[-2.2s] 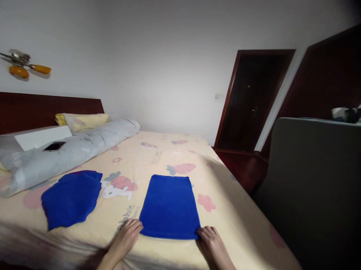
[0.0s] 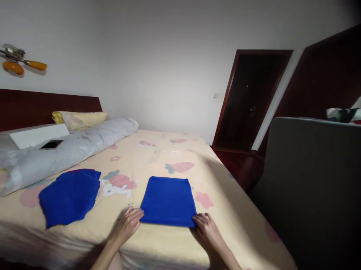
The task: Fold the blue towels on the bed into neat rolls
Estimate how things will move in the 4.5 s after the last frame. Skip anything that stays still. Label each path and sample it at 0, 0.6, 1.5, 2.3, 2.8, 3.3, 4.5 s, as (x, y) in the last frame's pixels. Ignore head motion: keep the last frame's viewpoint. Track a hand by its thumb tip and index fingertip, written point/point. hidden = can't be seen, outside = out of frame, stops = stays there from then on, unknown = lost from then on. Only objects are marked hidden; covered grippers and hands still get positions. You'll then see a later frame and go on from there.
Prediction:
blue towel: (168, 202) (168, 205) (168, 205) (169, 203) (168, 206) (169, 204) (167, 209)
left hand: (135, 220)/(146, 216) (136, 215)/(141, 208) (137, 223)/(149, 212) (137, 218)/(147, 212) (139, 210)/(143, 205) (163, 219)/(169, 204) (138, 211)/(142, 206)
right hand: (200, 226)/(190, 220) (200, 220)/(196, 218) (198, 226)/(191, 213) (199, 223)/(193, 217) (197, 212)/(194, 209) (173, 218)/(169, 204) (195, 210)/(192, 203)

